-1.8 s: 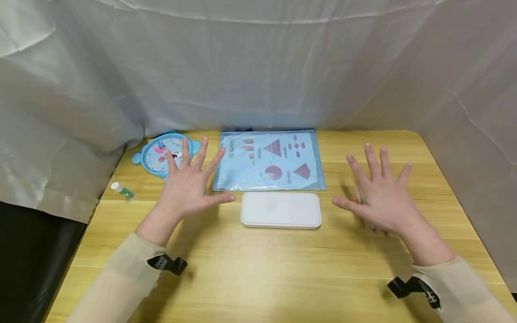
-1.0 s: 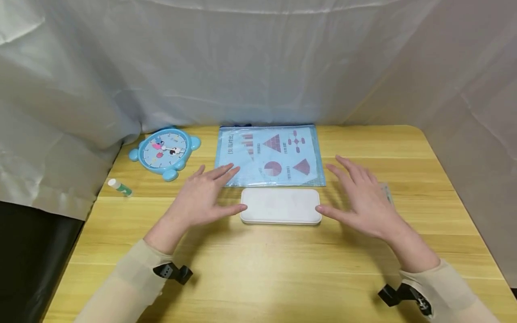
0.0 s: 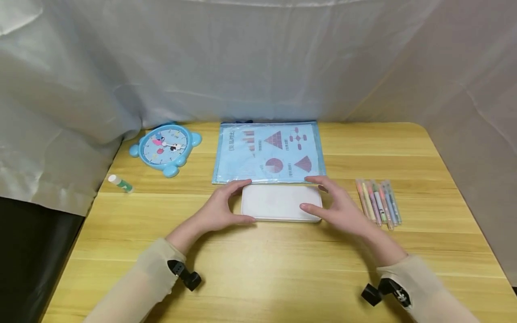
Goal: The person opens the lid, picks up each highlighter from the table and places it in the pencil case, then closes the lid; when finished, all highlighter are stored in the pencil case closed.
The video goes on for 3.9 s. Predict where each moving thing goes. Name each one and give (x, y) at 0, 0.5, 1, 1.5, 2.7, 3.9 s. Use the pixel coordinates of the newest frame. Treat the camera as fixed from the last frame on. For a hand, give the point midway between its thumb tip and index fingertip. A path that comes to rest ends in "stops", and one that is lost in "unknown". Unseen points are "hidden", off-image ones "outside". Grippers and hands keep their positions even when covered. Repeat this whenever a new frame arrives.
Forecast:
right hand: (306, 192) (294, 197) (289, 203) (288, 203) (287, 200) (306, 178)

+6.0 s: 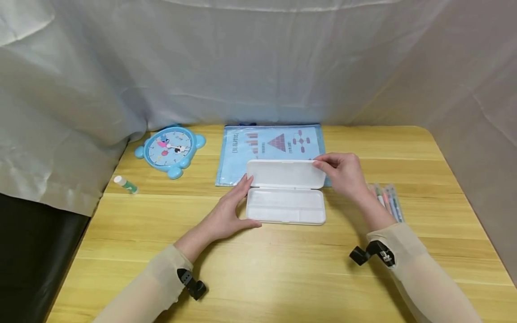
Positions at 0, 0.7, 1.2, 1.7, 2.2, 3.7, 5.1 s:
coral highlighter: (366, 203) (366, 203) (366, 203) (366, 203) (366, 203) (366, 203) (356, 196)
right hand: (315, 162) (315, 162) (316, 162) (315, 162) (316, 161) (370, 196) (363, 208)

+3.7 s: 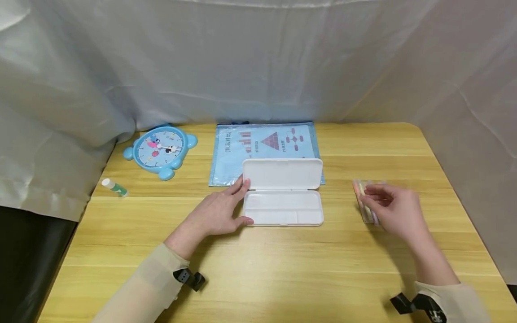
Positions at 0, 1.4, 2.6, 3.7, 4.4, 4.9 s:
coral highlighter: (359, 201) (350, 193) (294, 192) (280, 206) stops
right hand: (364, 194) (357, 205) (303, 196) (291, 203) (333, 192) (362, 198)

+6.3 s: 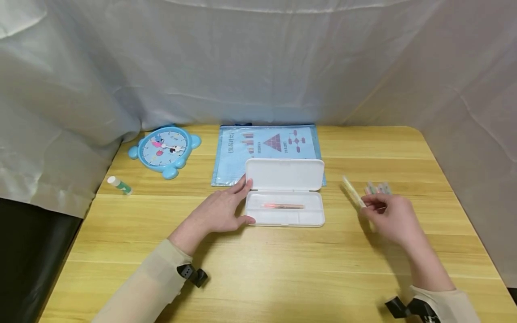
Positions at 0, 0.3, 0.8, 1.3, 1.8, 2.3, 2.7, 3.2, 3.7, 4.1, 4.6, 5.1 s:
yellow highlighter: (355, 194) (346, 185) (324, 186) (303, 192) (286, 198) (283, 202) stops
pink and lilac highlighter: (374, 207) (374, 207) (374, 207) (374, 207) (374, 207) (374, 207) (374, 207) (374, 207) (374, 207) (374, 208) (366, 208) (358, 183)
right hand: (363, 205) (357, 196) (334, 194) (313, 197) (296, 200) (292, 203) (299, 199) (339, 191) (371, 204) (375, 214) (370, 217) (364, 192)

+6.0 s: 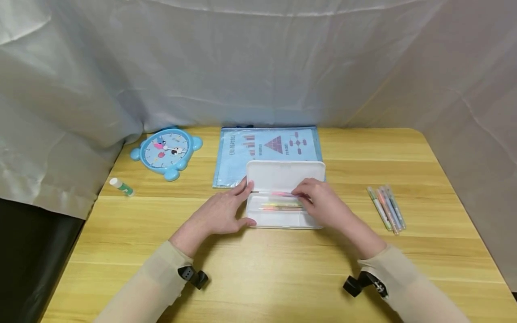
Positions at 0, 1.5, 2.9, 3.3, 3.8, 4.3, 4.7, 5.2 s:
green and white highlighter: (380, 208) hidden (370, 206) (359, 196) (318, 194) (286, 195) stops
right hand: (296, 196) (340, 190) (377, 219) (366, 205) (327, 200) (300, 197) (294, 198) (295, 199)

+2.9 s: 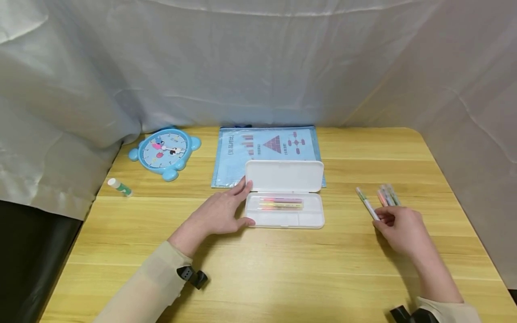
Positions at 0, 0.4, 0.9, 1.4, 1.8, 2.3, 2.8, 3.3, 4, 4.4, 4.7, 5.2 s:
green and white highlighter: (368, 205) (357, 195) (316, 193) (285, 195) stops
orange highlighter: (388, 212) (388, 212) (388, 212) (388, 212) (388, 212) (388, 212) (388, 212) (388, 212) (388, 212) (382, 210) (379, 208) (348, 195)
right hand: (375, 218) (364, 204) (326, 199) (298, 196) (293, 198) (294, 199) (323, 193) (368, 200) (389, 220) (388, 222) (386, 219) (357, 205)

